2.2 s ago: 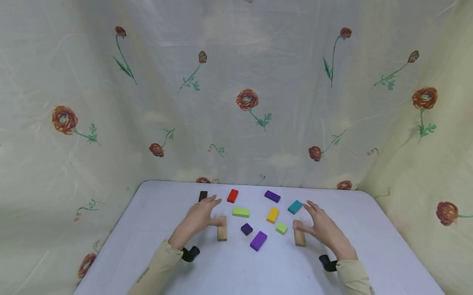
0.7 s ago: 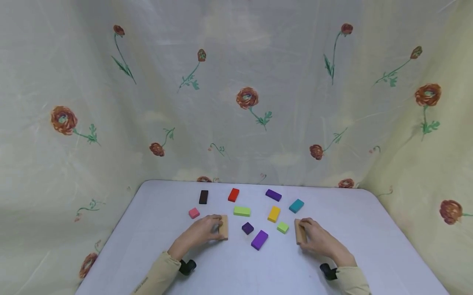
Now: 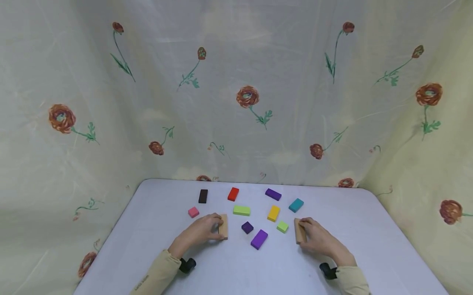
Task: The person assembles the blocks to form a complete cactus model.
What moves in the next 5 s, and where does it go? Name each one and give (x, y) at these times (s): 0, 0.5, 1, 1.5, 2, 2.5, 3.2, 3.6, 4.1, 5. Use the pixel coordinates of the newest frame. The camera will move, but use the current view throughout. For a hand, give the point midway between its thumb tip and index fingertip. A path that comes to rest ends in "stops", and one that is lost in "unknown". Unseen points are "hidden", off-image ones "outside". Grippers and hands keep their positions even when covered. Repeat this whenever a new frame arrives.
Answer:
long natural wooden block: (223, 227) (224, 230) (226, 235) (231, 245) (236, 252) (245, 261) (256, 269) (264, 276) (267, 280) (268, 279)
left hand: (229, 226) (230, 230) (232, 237) (236, 247) (241, 254) (248, 263) (260, 270) (266, 278) (269, 281) (269, 282)

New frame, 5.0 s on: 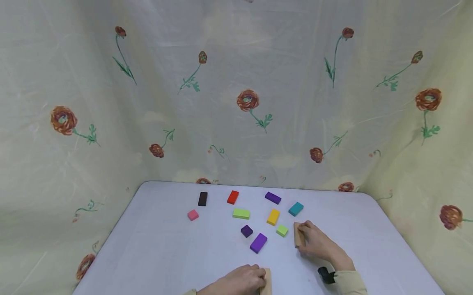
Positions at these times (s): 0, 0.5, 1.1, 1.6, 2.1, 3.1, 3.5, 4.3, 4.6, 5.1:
long natural wooden block: (299, 235) (297, 236) (286, 239) (273, 242) (264, 245) (263, 250) stops
small lime green square block: (282, 231) (282, 231) (275, 230) (262, 229) (253, 229) stops
right hand: (298, 232) (296, 233) (286, 236) (274, 239) (265, 242) (265, 247) stops

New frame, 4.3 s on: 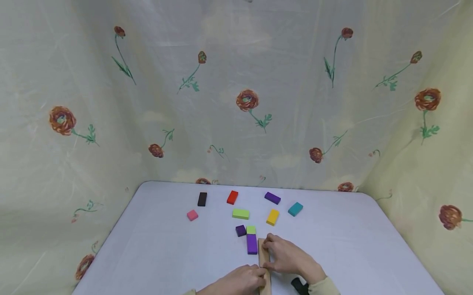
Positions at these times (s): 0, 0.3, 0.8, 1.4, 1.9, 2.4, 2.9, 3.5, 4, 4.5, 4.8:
right hand: (265, 250) (265, 251) (265, 251) (268, 235) (279, 216) (285, 217) (287, 219) (284, 211) (282, 206) (277, 210) (277, 210)

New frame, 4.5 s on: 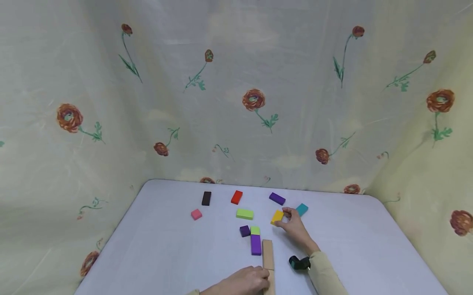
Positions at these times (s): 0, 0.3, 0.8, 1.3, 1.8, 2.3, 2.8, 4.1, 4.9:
small lime green square block: (255, 230) (255, 230) (255, 230) (255, 230) (255, 230) (255, 230) (255, 230) (263, 231) (267, 233)
right hand: (282, 211) (282, 211) (282, 212) (275, 209) (263, 219) (262, 222) (260, 224) (268, 224) (272, 228)

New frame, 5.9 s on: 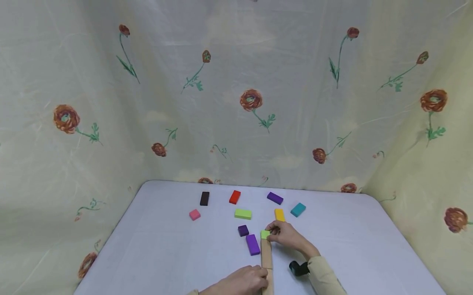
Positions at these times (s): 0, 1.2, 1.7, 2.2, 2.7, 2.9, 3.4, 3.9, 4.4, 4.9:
yellow rectangular block: (279, 216) (279, 216) (279, 216) (278, 216) (278, 217) (279, 219) (282, 224) (285, 232) (284, 239) (282, 245)
right hand: (270, 229) (285, 207) (283, 210) (283, 212) (283, 214) (283, 216) (286, 221) (287, 226) (286, 234) (284, 238)

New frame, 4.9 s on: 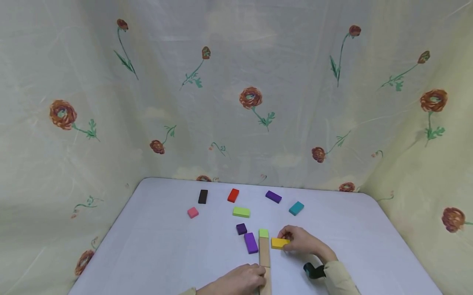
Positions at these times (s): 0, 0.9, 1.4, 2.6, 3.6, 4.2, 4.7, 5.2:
teal rectangular block: (296, 208) (296, 208) (296, 208) (296, 208) (296, 208) (297, 209) (293, 213) (289, 220)

